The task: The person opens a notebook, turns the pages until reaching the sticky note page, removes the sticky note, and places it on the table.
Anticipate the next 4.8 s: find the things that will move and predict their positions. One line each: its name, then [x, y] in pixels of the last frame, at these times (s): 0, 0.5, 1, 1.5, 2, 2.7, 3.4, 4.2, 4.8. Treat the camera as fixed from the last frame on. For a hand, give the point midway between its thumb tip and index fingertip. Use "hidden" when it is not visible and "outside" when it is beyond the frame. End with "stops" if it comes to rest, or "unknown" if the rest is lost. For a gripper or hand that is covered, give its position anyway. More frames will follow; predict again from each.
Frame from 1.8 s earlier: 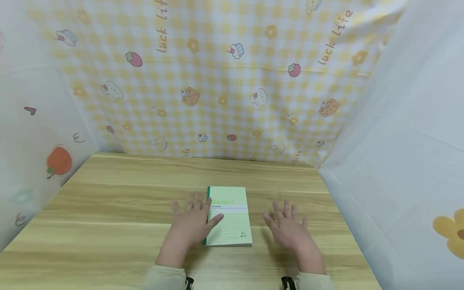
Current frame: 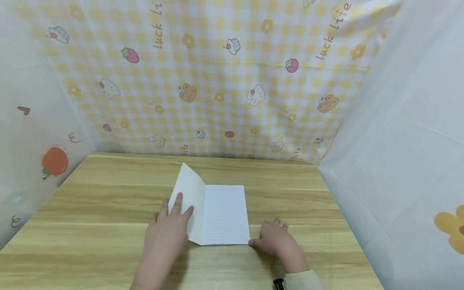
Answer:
left hand: [184, 221] [201, 222] [210, 227] [212, 228] [212, 226] [190, 208] [199, 222] [202, 224] [207, 226]

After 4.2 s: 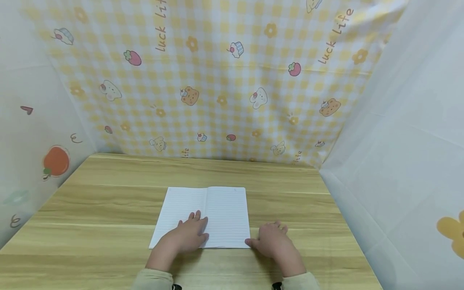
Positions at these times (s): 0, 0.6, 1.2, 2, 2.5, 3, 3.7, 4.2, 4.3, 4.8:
left hand: [204, 228] [209, 230] [211, 234] [198, 208] [191, 231] [196, 231] [198, 230] [199, 232] [200, 232] [204, 232]

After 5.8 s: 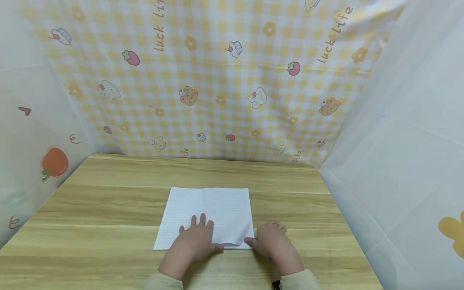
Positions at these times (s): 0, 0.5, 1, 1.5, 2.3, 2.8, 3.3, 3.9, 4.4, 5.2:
left hand: [214, 236] [212, 234] [208, 227] [197, 213] [201, 234] [202, 233] [202, 233] [206, 233] [213, 238] [210, 233]

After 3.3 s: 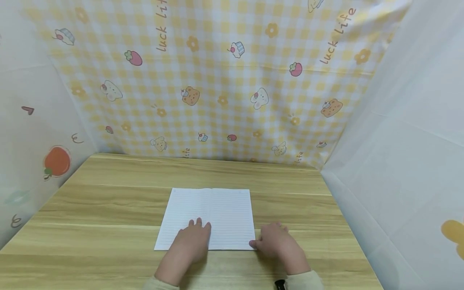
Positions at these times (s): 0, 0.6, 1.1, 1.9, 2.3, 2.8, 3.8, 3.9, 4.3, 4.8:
left hand: [203, 233] [207, 233] [214, 238] [211, 233] [201, 211] [200, 236] [206, 240] stops

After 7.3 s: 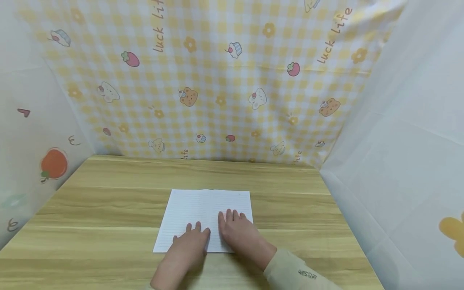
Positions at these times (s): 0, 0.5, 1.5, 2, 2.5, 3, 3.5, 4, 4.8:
pink sticky note: [231, 219] [238, 205] [286, 203] [292, 204] stops
left hand: [204, 242] [203, 242] [203, 242] [203, 242] [204, 243] [188, 227] [162, 227] [163, 225] unknown
right hand: [221, 223] [236, 210] [288, 204] [274, 208] [286, 210] [245, 236] [243, 239] [244, 240] unknown

